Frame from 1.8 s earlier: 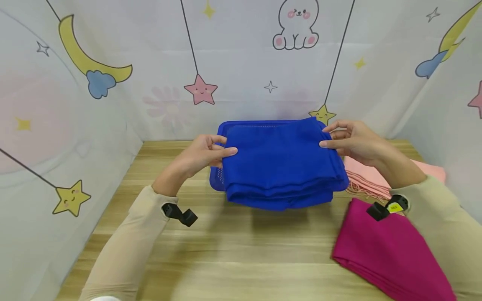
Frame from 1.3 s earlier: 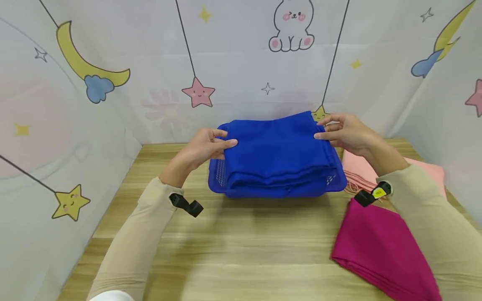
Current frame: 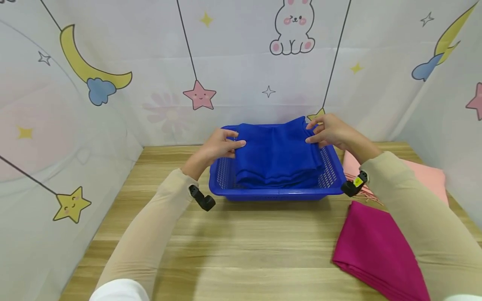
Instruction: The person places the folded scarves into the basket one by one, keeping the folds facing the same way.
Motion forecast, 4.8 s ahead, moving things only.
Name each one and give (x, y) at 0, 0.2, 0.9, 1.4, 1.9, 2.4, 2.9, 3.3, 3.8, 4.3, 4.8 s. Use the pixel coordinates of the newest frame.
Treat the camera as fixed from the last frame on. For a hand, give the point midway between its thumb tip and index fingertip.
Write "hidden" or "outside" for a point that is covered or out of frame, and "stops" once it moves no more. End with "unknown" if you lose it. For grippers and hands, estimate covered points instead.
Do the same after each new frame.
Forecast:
folded blue scarf: (276, 154) (277, 154) (277, 156) (275, 157) (276, 158) (276, 160) (277, 161) (276, 162) (276, 163) (276, 164) (273, 168)
left hand: (238, 139) (240, 139) (240, 139) (241, 141) (243, 142) (245, 145) (244, 147) (245, 148) (245, 150) (244, 151) (241, 151)
right hand: (300, 136) (300, 136) (298, 137) (294, 140) (293, 140) (293, 141) (291, 143) (291, 145) stops

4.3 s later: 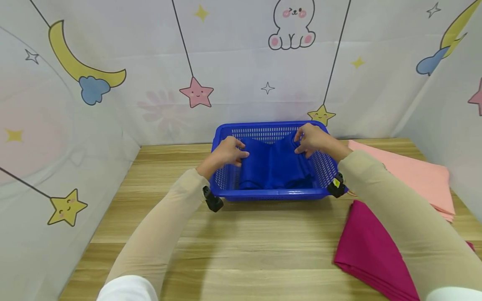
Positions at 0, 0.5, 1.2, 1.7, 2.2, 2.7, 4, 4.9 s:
left hand: (243, 150) (240, 150) (236, 146) (229, 141) (222, 142) (214, 140) (210, 143) (210, 143)
right hand: (290, 148) (290, 147) (292, 142) (295, 141) (303, 145) (318, 161) (335, 229) (340, 239)

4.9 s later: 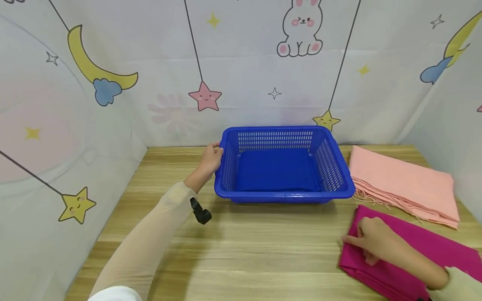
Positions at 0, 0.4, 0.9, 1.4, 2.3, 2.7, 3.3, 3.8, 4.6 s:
right hand: (346, 242) (342, 244) (342, 245) (348, 246) (349, 250) (349, 250) (346, 249) (349, 249) (347, 254)

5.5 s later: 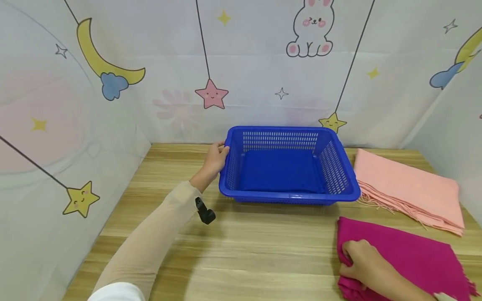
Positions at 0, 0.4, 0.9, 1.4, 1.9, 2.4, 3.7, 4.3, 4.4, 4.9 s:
folded magenta scarf: (400, 263) (394, 263) (387, 264) (378, 264) (377, 264) (375, 264) (364, 265) stops
right hand: (341, 264) (338, 266) (330, 270) (320, 272) (321, 273) (318, 273) (308, 274) stops

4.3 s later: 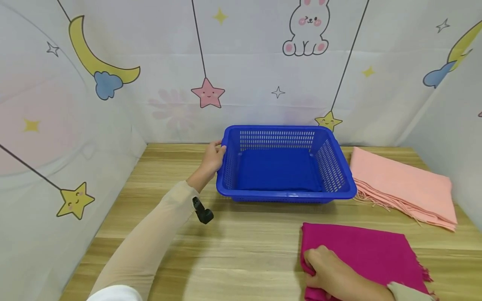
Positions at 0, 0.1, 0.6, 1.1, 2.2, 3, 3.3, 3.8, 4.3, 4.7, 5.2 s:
folded magenta scarf: (361, 262) (361, 262) (361, 261) (361, 261) (361, 261) (361, 261) (361, 261) (358, 262) (351, 262) (346, 262) (341, 263)
right hand: (305, 273) (306, 274) (303, 274) (306, 273) (307, 274) (304, 272) (307, 272) (305, 273) (297, 275) (292, 276) (287, 277)

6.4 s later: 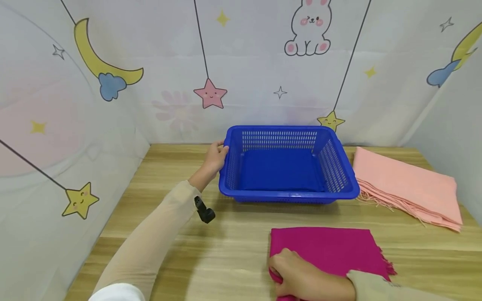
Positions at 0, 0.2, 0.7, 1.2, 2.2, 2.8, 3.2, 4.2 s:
left hand: (222, 144) (222, 144) (222, 144) (222, 144) (213, 154) (208, 162) (206, 170) (224, 202)
right hand: (275, 282) (273, 282) (272, 285) (270, 283) (274, 270) (296, 257) (311, 248) (353, 236)

